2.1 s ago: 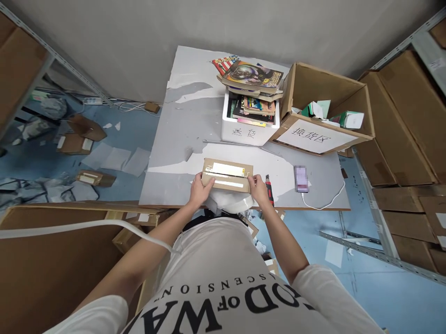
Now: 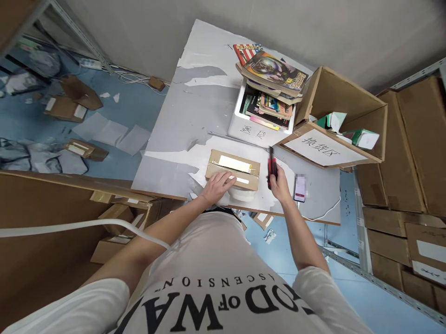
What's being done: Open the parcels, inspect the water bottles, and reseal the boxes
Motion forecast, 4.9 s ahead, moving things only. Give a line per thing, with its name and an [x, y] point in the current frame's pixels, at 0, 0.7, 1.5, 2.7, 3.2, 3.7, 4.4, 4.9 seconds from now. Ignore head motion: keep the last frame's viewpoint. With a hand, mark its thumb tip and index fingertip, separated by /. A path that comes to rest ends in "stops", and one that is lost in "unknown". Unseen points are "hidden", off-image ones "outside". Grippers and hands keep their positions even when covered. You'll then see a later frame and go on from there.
small taped cardboard parcel: [233, 171] [232, 171] [232, 170] [261, 204] [260, 241] [253, 227] hidden hidden
red and black utility knife: [258, 185] [236, 174] hidden [275, 188] stops
small white paper scrap: hidden hidden hidden hidden [232, 177] [241, 194] [255, 224] hidden
left hand: [227, 184]/[237, 180] [225, 186]/[236, 181] [224, 185]/[236, 179] [235, 197]/[236, 188] unknown

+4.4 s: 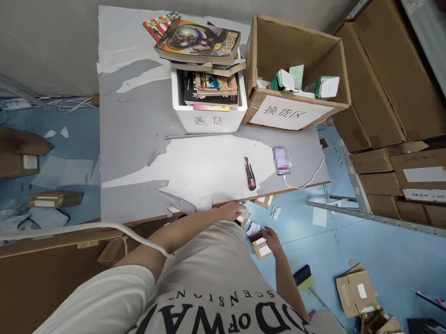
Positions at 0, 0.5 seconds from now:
left hand: [242, 209]/[243, 209] [185, 195]/[185, 191]
right hand: [262, 229]/[262, 227] [233, 189]/[231, 182]

